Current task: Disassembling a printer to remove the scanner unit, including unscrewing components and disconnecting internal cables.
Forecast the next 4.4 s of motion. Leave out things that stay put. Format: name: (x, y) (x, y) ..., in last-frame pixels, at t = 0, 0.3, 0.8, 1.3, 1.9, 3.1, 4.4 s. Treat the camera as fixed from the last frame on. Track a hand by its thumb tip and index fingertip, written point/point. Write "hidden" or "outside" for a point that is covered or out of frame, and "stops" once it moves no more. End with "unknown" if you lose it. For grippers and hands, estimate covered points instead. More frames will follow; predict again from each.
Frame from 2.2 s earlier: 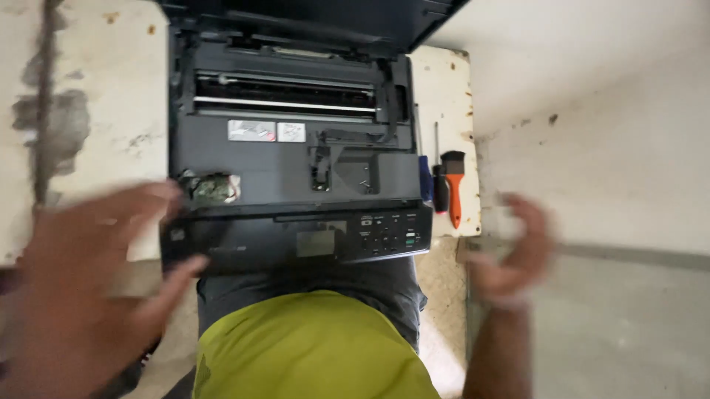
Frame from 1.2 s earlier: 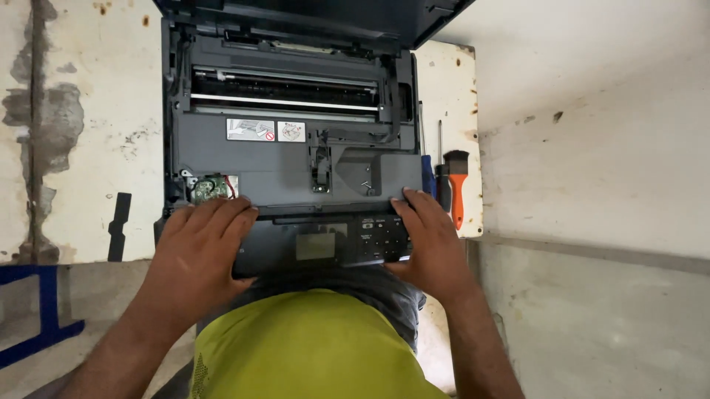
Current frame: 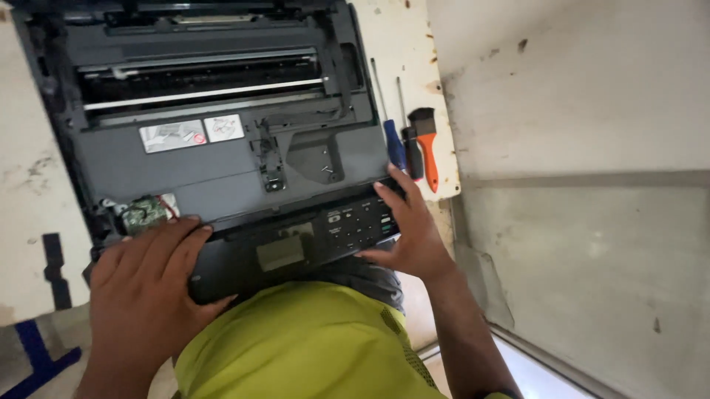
black printer control panel: (261, 252) (257, 262) (263, 251) (254, 237) (246, 238) (242, 233) (229, 289)
left hand: (230, 293)/(207, 233) (229, 303)/(201, 239) (175, 322)/(137, 228) (154, 304)/(127, 220) (154, 301)/(124, 221) (141, 280)/(122, 227) outside
right hand: (358, 265)/(376, 188) (356, 259)/(375, 196) (373, 253)/(369, 181) (353, 275)/(365, 266) (286, 251)/(308, 253) (222, 250)/(229, 256) (479, 272)/(474, 247)

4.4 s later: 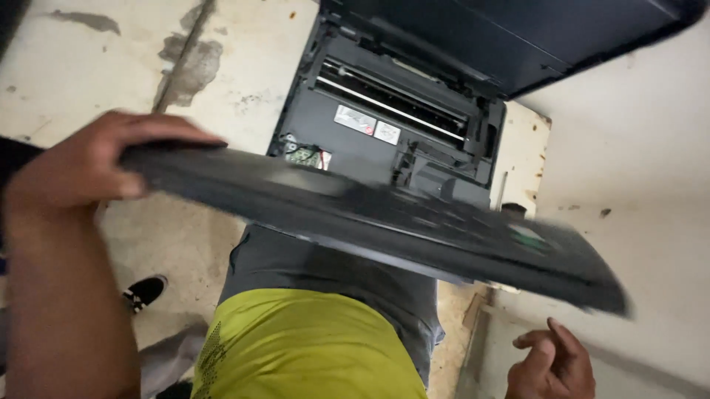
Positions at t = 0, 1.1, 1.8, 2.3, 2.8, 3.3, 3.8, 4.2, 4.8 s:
black printer control panel: (372, 222) (191, 76) (202, 81) stops
left hand: (145, 185)/(210, 144) (134, 117)/(152, 122) unknown
right hand: (549, 344)/(549, 321) (541, 313)/(543, 301) (500, 272)/(525, 262) (484, 260)/(516, 240) (481, 255)/(530, 245) (317, 232)/(334, 174) (283, 206)/(304, 159) stops

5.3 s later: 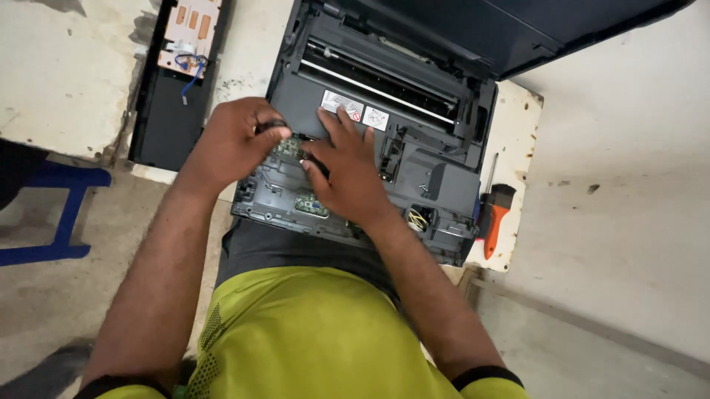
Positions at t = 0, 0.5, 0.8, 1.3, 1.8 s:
black cable with white connector: (272, 124) (265, 110) (271, 108) (268, 120) (243, 105)
left hand: (285, 122)/(280, 123) (269, 114)/(261, 111) (277, 114)/(263, 107) (280, 126)/(266, 116) (243, 98)/(234, 101)
right hand: (307, 162)/(301, 149) (305, 164)/(300, 149) (304, 164)/(300, 148) (293, 175)/(302, 151) (293, 176)/(300, 148)

